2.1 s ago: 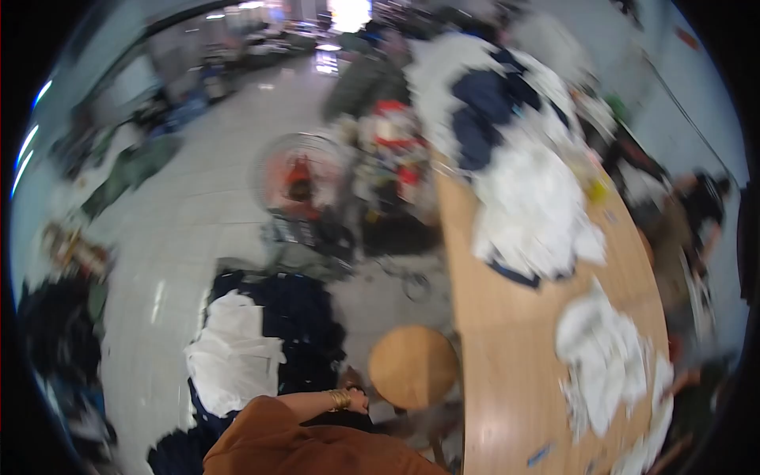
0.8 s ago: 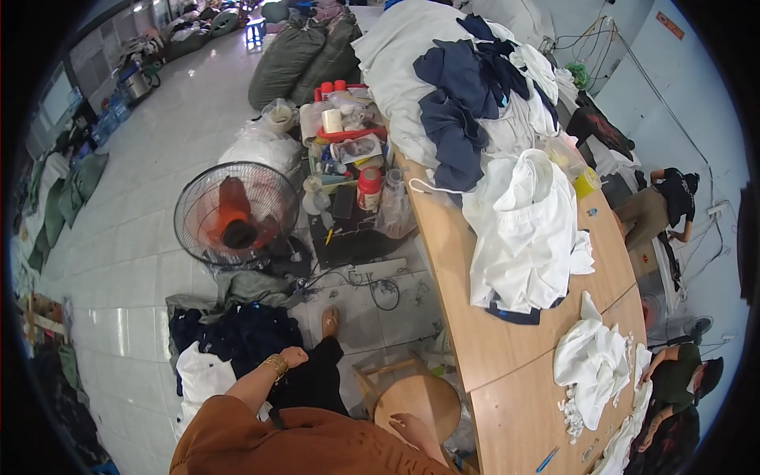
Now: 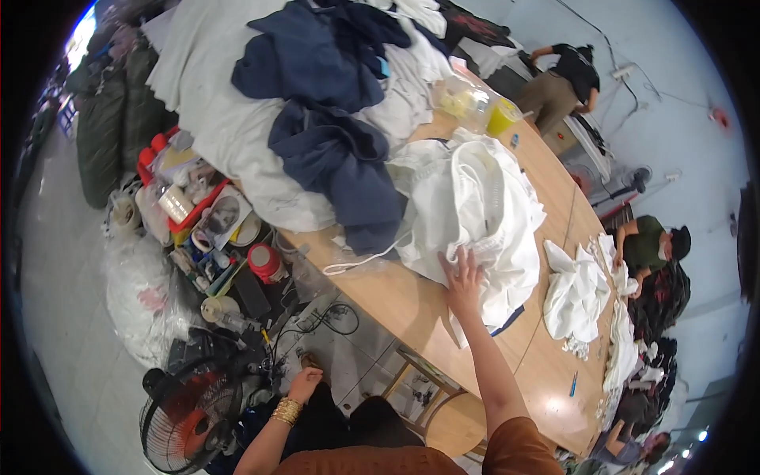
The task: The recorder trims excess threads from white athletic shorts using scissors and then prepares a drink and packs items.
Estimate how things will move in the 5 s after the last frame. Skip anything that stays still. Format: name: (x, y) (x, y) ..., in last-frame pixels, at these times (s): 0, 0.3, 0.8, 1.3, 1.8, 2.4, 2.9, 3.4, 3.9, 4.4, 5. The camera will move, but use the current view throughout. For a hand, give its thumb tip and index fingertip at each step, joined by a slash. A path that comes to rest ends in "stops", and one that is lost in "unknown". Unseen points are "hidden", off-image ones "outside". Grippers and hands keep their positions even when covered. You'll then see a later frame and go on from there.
bundle of white shorts: (469, 220) (469, 222) (454, 224) (475, 242) (474, 284) (487, 286) (482, 273) (501, 258) (530, 256) (549, 265) (549, 265)
dark navy drawstring garment: hidden hidden hidden (513, 175) (513, 175) (513, 175) (513, 175) (470, 188) (478, 199) (493, 201) (493, 201)
slate blue shorts: (342, 166) (342, 166) (342, 166) (342, 166) (342, 166) (342, 166) (342, 166) (342, 166) (342, 166) (342, 166) (323, 161)
left hand: (316, 376)/(319, 372) (375, 347)/(380, 332) (436, 286)/(414, 268) (421, 311)/(410, 283) (422, 317)/(396, 296) (412, 300)/(406, 295) (427, 280)/(394, 259) (477, 250)/(466, 250) (508, 229)/(500, 222) (407, 302)/(411, 288) (350, 220)/(364, 195)
right hand: (445, 284)/(439, 256) (451, 303)/(448, 277) (488, 222)/(513, 199) (511, 302)/(502, 273) (506, 301)/(509, 289) (541, 329)/(544, 296) (516, 275)/(529, 262) (528, 265)/(532, 261) (564, 265)/(565, 263) (444, 293)/(438, 274) (447, 218)/(451, 202)

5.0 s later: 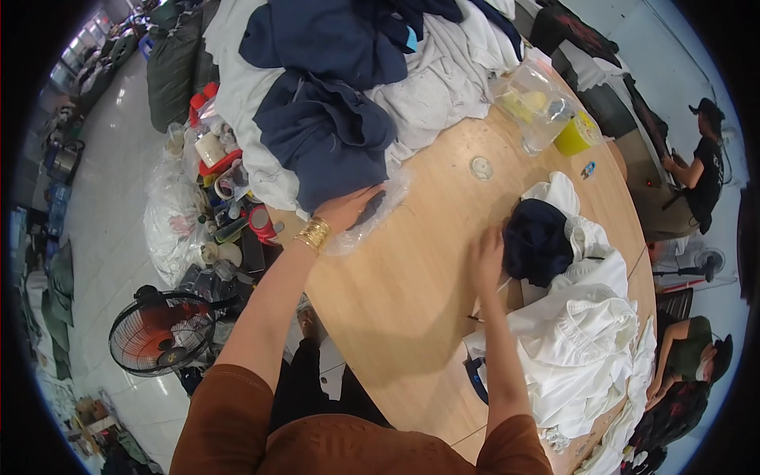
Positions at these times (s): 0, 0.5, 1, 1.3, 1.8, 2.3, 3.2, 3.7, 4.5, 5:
slate blue shorts: (327, 140) (338, 154) stops
red and cream thermos: (261, 222) (261, 222) (261, 222) (261, 222) (271, 227) (225, 243) (309, 357) (335, 361) (336, 351) (331, 339)
red thermos lid: (258, 217) (258, 217) (258, 217) (258, 217) (268, 224) (237, 232) (340, 377) (365, 381) (367, 369) (459, 308)
left hand: (357, 210)/(381, 186) (363, 281)/(377, 261) (276, 334)/(281, 329) (277, 301)/(282, 299) (280, 293)/(284, 288) (250, 285)/(259, 277) (282, 317)/(313, 312) (303, 313)/(333, 313) (300, 310)/(334, 307) (310, 306)/(342, 297)
right hand: (475, 242)/(488, 225) (505, 269)/(513, 260) (424, 288)/(441, 265) (338, 354)/(331, 339) (280, 241)/(271, 208) (254, 253)/(255, 217) (344, 393)/(342, 344) (364, 393)/(363, 348) (363, 385)/(365, 334) (443, 313)/(471, 276)

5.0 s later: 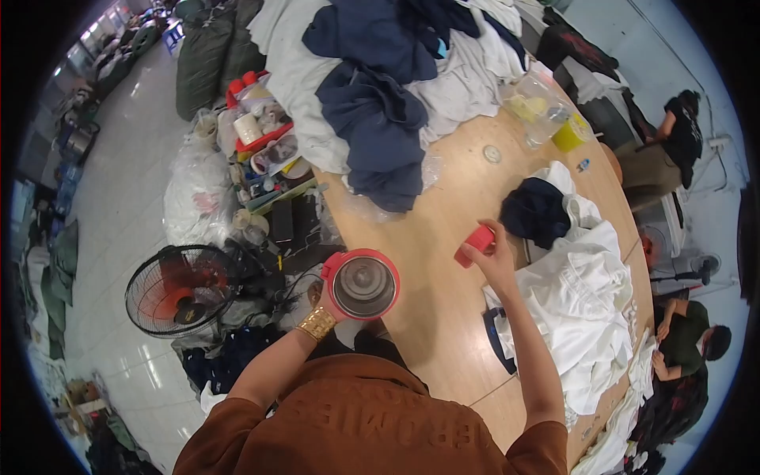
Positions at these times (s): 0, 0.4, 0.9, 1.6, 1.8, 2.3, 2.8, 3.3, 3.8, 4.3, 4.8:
red and cream thermos: (361, 284) (378, 298) (392, 290) (426, 271) (438, 250) stops
clear plastic carrier bag: (323, 220) (323, 220) (323, 220) (323, 220) (323, 220) (323, 220) (334, 223) (336, 225) (335, 224) (343, 249) (293, 277)
left hand: (341, 257)/(369, 252) (353, 256)/(385, 257) (365, 256)/(398, 256) (394, 257)/(400, 260) (402, 248)/(404, 250) (361, 252)/(373, 256) (348, 226)/(342, 217) (348, 231)/(346, 231) (352, 228)/(352, 227) (348, 255)/(349, 252) (294, 282)/(297, 284)
right hand: (462, 253)/(482, 225) (460, 243)/(490, 231) (402, 324)/(431, 264) (405, 296)/(442, 255) (416, 276)/(453, 245) (439, 284)/(459, 269) (354, 308)/(353, 301) (332, 241)/(349, 237) (346, 219)/(355, 224) (348, 244)/(356, 244) (314, 291)/(305, 275)

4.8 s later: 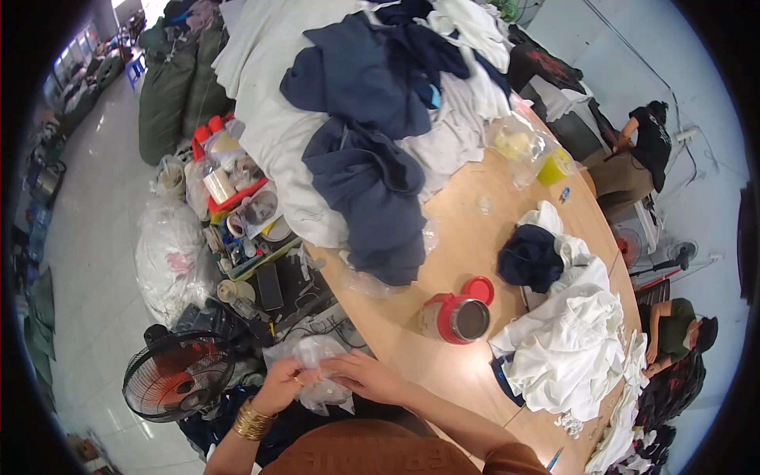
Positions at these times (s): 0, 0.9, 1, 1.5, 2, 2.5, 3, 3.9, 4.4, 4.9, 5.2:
clear plastic carrier bag: (315, 370) (508, 243) (507, 241) (520, 238) (531, 245) (527, 259) (484, 251) (531, 258) stops
clear plastic cup of tea: (318, 368) (481, 248) (481, 248) (483, 240) (492, 242) stops
left hand: (317, 375)/(319, 374) (483, 217)/(481, 216) (480, 227)/(479, 220) (463, 241)/(471, 224) (440, 250)/(458, 246) (453, 244)/(464, 236) (425, 235)/(436, 219) (466, 261)/(492, 224) (472, 264)/(493, 224) (477, 264)/(489, 222) (479, 261)/(492, 223)
right hand: (339, 380)/(327, 366) (491, 222)/(489, 218) (492, 225)/(491, 222) (490, 254)/(492, 245) (514, 271)/(514, 267) (499, 290)/(497, 284) (478, 266)/(484, 243) (481, 261)/(487, 256) (487, 259)/(492, 248) (491, 256)/(498, 252) (495, 254)/(500, 252)

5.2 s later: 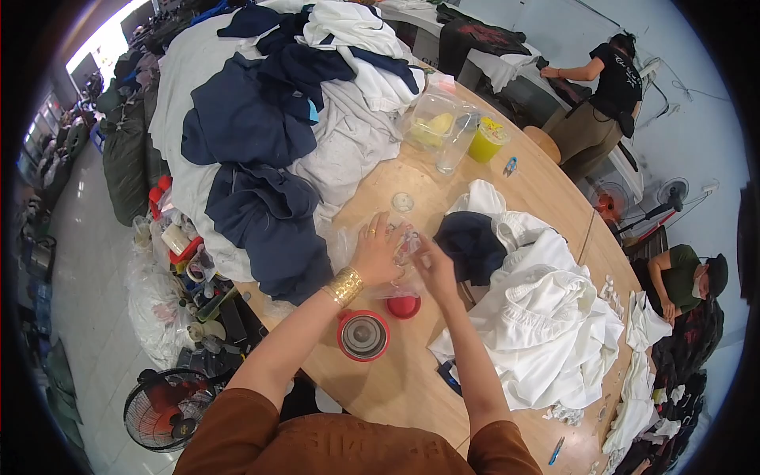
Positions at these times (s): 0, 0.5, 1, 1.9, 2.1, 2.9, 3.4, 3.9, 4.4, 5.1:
red thermos lid: (404, 304) (404, 304) (404, 304) (404, 304) (404, 304) (404, 304) (404, 303) (414, 308) (402, 289) (408, 284)
clear plastic carrier bag: (374, 261) (374, 261) (374, 261) (374, 261) (374, 261) (385, 280) (375, 264) stops
clear plastic cup of tea: (397, 246) (395, 249) (401, 248) (398, 256) (392, 259) (387, 252) (393, 229) (384, 239) (379, 219) (336, 268)
clear plastic straw: hidden hidden hidden hidden hidden hidden (416, 211) (416, 211) (401, 236) (381, 270)
left hand: (400, 266)/(405, 224) (401, 273)/(407, 227) (405, 250)/(406, 218) (388, 254)/(377, 251) (386, 252)/(372, 246) (380, 244)/(380, 242) (376, 222)/(376, 218) (370, 228)/(370, 226) (355, 212)/(357, 212) (316, 260)/(320, 249)
right hand: (414, 256)/(420, 252) (417, 238)/(424, 234) (415, 235)/(424, 233) (422, 240)/(432, 240) (421, 242)/(431, 243) (423, 251)/(433, 230) (391, 312)/(421, 286) (396, 328)/(436, 286) (385, 306)/(420, 267) (389, 290)/(400, 262)

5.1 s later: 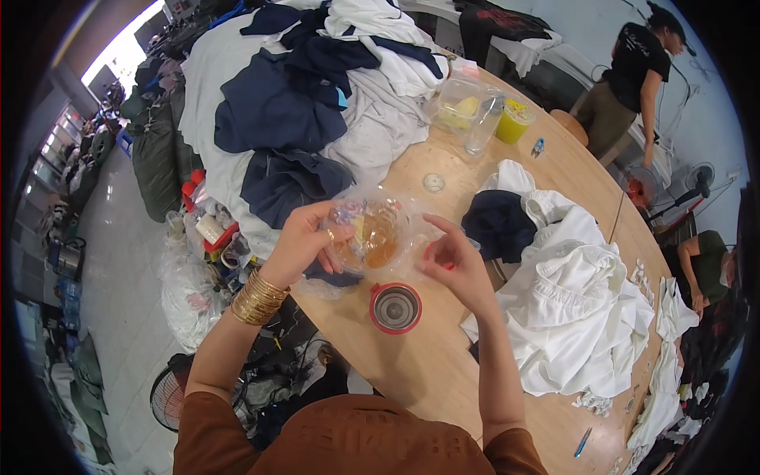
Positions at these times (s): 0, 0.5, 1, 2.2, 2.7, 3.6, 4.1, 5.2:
clear plastic cup of tea: (369, 233) (356, 291) (355, 283) (355, 278) (354, 275) stops
clear plastic straw: (413, 241) (397, 278) (418, 285) (431, 289) (431, 299) (439, 279) (449, 285) (477, 300)
left hand: (350, 228)/(354, 219) (343, 291)/(345, 278) (353, 288)/(355, 274) (363, 284)/(366, 274) (366, 285)/(369, 272) (366, 286)/(369, 274) (364, 285)/(367, 274) (370, 289)/(374, 274)
right hand: (422, 261)/(432, 234) (418, 265)/(413, 268) (448, 267)/(440, 274) (473, 275)/(462, 281) (478, 281)/(467, 288) (487, 273)/(470, 276) (486, 280)/(473, 285) (490, 293)/(477, 296)

